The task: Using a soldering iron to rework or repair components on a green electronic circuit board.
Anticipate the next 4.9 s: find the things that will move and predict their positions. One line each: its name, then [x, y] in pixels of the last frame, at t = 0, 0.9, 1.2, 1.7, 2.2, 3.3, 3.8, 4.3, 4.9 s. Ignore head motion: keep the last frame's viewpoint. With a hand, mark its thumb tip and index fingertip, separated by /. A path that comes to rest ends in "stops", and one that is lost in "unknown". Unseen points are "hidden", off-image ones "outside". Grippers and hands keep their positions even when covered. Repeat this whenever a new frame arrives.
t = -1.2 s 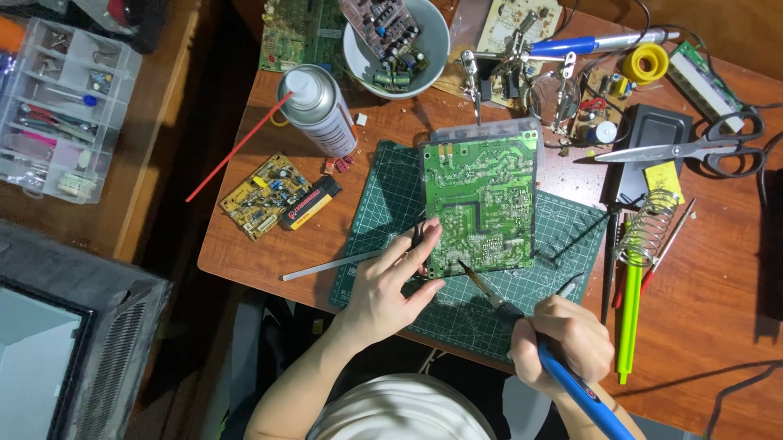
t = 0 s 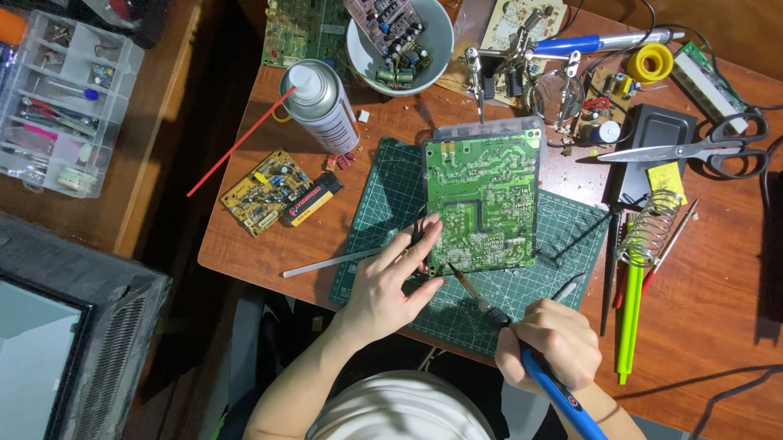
blue-handled soldering iron: [531, 359] [520, 354] [511, 358] [518, 356] [517, 362] [525, 363] stops
black tweezers: [417, 236] [429, 254] [430, 253] [433, 252] [430, 249] [388, 235] [397, 238] stops
left hand: [442, 278]/[437, 227] [438, 269]/[450, 243] [438, 267]/[452, 244] [440, 269]/[453, 243] [438, 270]/[452, 239] [397, 256]/[411, 251] [411, 269]/[405, 286] [418, 266]/[409, 281] [423, 267]/[410, 283]
right hand: [507, 324]/[511, 338] [497, 319]/[500, 333] [490, 324]/[495, 334] [497, 325]/[498, 332] [498, 331]/[500, 340] [507, 330]/[508, 340] [497, 326]/[502, 337] [498, 326]/[504, 336] [505, 326]/[507, 339]

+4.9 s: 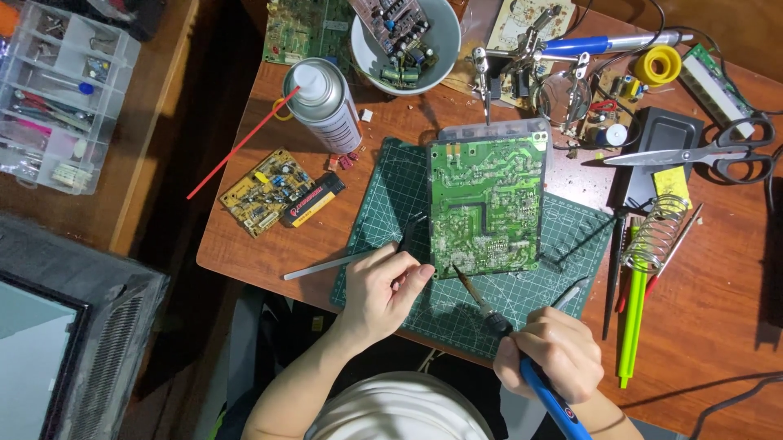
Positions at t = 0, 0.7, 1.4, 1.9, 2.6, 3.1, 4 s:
black tweezers: [400, 243] [404, 243] [398, 239] [386, 244] [384, 244] [383, 243] [390, 246]
left hand: [427, 271]/[413, 286] [435, 271]/[415, 284] [430, 271]/[419, 275] [417, 269]/[425, 254] [414, 270]/[423, 241] [416, 270]/[424, 241] [418, 275]/[429, 244]
right hand: [509, 332]/[511, 345] [515, 330]/[515, 348] [515, 330]/[514, 346] [498, 335]/[505, 341] [494, 328]/[499, 336] [494, 327]/[501, 337] [500, 323]/[506, 337]

